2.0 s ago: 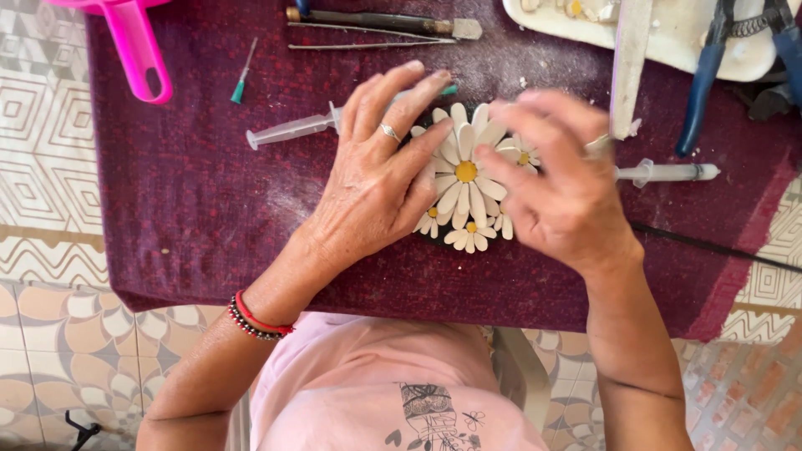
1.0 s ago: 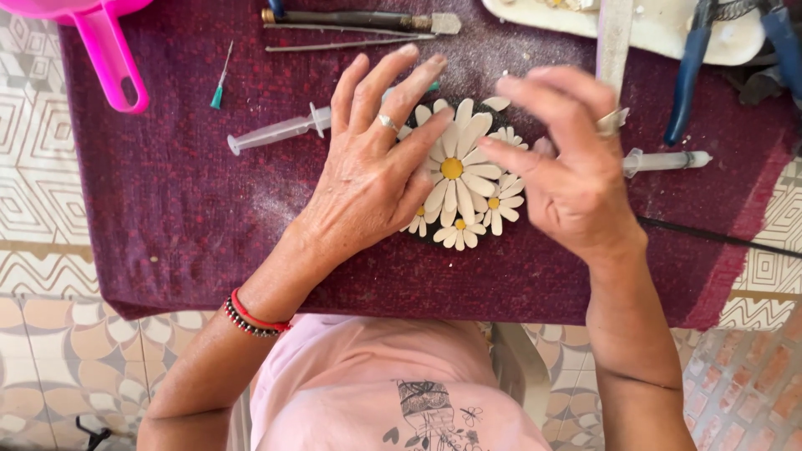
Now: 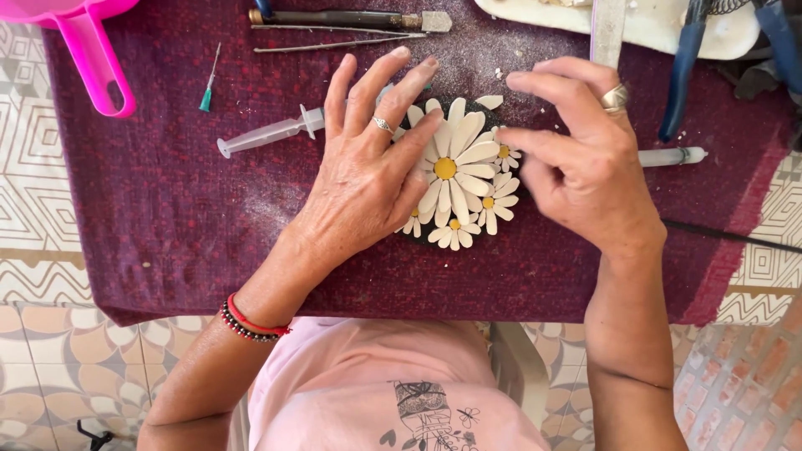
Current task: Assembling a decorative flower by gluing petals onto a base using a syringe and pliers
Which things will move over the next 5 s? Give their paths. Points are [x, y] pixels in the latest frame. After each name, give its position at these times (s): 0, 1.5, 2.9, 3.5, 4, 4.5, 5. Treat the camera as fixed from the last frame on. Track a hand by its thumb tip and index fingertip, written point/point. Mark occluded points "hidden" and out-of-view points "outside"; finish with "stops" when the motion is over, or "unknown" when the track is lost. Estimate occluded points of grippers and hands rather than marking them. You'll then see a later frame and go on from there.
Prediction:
left hand: [419, 160]/[437, 125] [391, 213]/[398, 197] [399, 218]/[399, 193] [405, 221]/[399, 196] [401, 218]/[393, 182] [396, 213]/[388, 180] [376, 192]/[375, 176]
right hand: [527, 132]/[497, 136] [473, 179]/[431, 181] [429, 183]/[425, 177] [441, 170]/[429, 173] [441, 167]/[437, 160] [433, 160]/[435, 153] [494, 137]/[485, 117]

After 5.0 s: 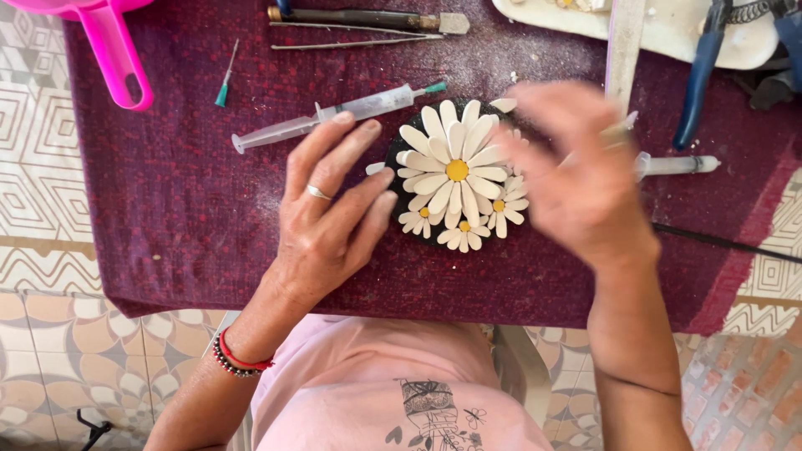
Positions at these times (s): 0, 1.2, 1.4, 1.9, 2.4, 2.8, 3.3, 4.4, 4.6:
long nail file with a purple edge: [624, 44] [624, 44] [624, 44] [624, 44] [624, 44] [624, 44] outside [682, 27] [678, 35]
left hand: [390, 193]/[389, 176] [352, 172]/[371, 172] [335, 175]/[368, 171] [315, 177]/[358, 165] [330, 177]/[370, 172] [329, 176]/[369, 171] [340, 163]/[337, 131] [473, 1]/outside outside
right hand: [509, 141]/[501, 120] [557, 112]/[554, 110] [538, 113]/[536, 112] [557, 89]/[555, 84] [516, 98]/[511, 85] [534, 89]/[536, 65] [660, 37]/outside outside outside

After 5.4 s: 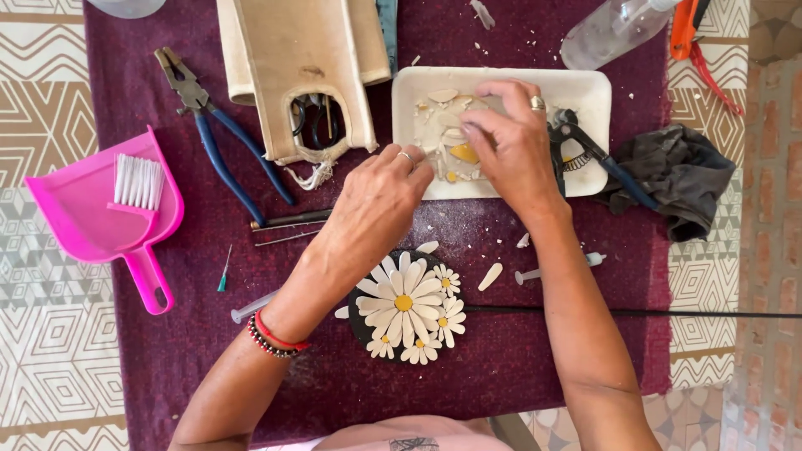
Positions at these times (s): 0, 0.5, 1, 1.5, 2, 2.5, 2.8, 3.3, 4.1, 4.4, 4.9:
long white petal piece: hidden [426, 149] [414, 182] [392, 246] [373, 301] [383, 289] [377, 293] [376, 292] [376, 292] [380, 288] [375, 293]
left hand: [403, 175]/[422, 170] [422, 168]/[420, 128] [412, 161]/[416, 167] [411, 200]/[414, 202] [371, 284]/[377, 291] [373, 278]/[383, 270] [356, 267]/[376, 260] [321, 280]/[340, 270] [324, 274]/[330, 267] [376, 288]/[361, 288] [371, 294]/[363, 292]
right hand: [460, 128]/[461, 122] [446, 149]/[449, 128] [430, 172]/[425, 151] [403, 213]/[403, 168] [407, 262]/[383, 221] [410, 265]/[387, 221] [410, 266]/[399, 249] [408, 331]/[391, 299] [405, 341]/[386, 308] [409, 336]/[390, 304] [428, 329]/[409, 295]

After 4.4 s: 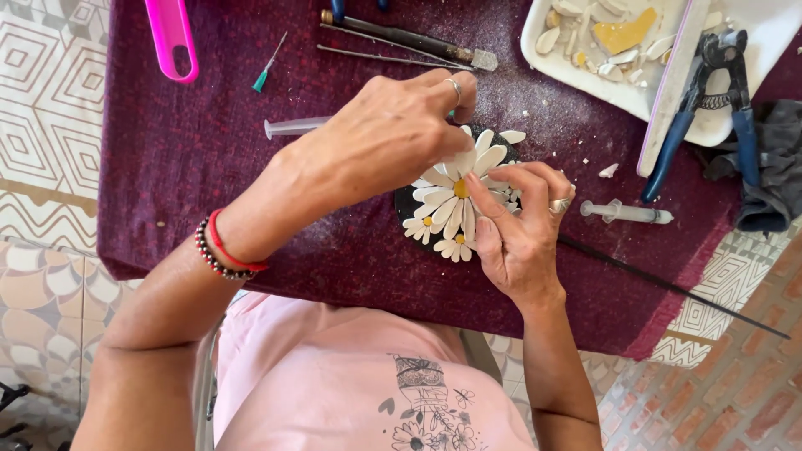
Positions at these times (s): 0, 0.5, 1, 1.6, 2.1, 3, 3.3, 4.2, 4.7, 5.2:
long white petal piece: [461, 155] [470, 152] [484, 146] [437, 78] [438, 74] [445, 113] [448, 89] [462, 160] [456, 159] [452, 159]
short white petal piece: [449, 168] [449, 168] [449, 168] [449, 168] [449, 166] [449, 171] [446, 167] [613, 148] [557, 143] [557, 143]
left hand: [455, 153]/[436, 148] [466, 151]/[450, 149] [476, 132]/[466, 142] [418, 79]/[425, 75] [418, 76]/[425, 73] [440, 109]/[441, 102] [440, 85]/[441, 80] [466, 153]/[462, 154] [439, 143]/[443, 150] [437, 142]/[471, 136]
right hand: [486, 217]/[466, 178] [517, 214]/[495, 174] [491, 187]/[493, 176] [447, 163]/[440, 150] [450, 173]/[447, 155] [489, 173]/[492, 169] [463, 176]/[441, 153] [619, 146]/[624, 147] [557, 140]/[569, 124] [465, 208]/[460, 179]

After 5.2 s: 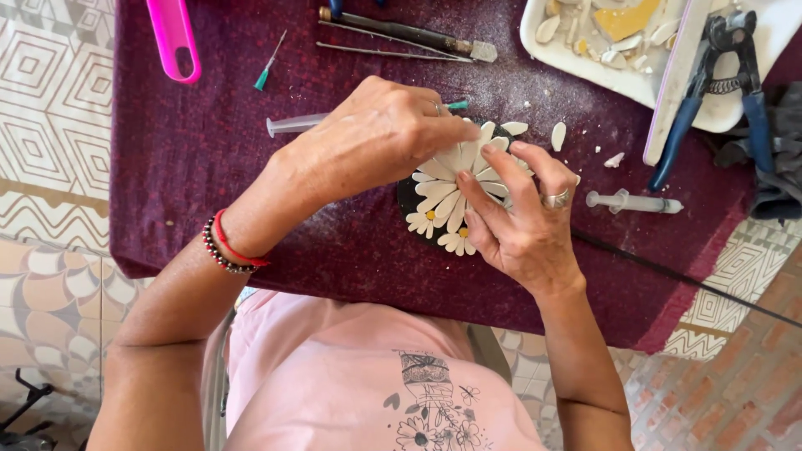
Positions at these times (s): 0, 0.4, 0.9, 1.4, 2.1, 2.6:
long white petal piece: [452, 154] [453, 153] [453, 153] [452, 152] [477, 154] [528, 167]
left hand: [437, 138]/[471, 130] [426, 80]/[449, 48] [436, 129]/[472, 114] [425, 128]/[467, 118] [475, 138]/[478, 137] [520, 192]/[536, 151]
right hand: [467, 202]/[461, 174] [468, 198]/[462, 175] [472, 199]/[464, 171] [479, 213]/[461, 176] [512, 191]/[503, 167] [537, 177]/[548, 167]

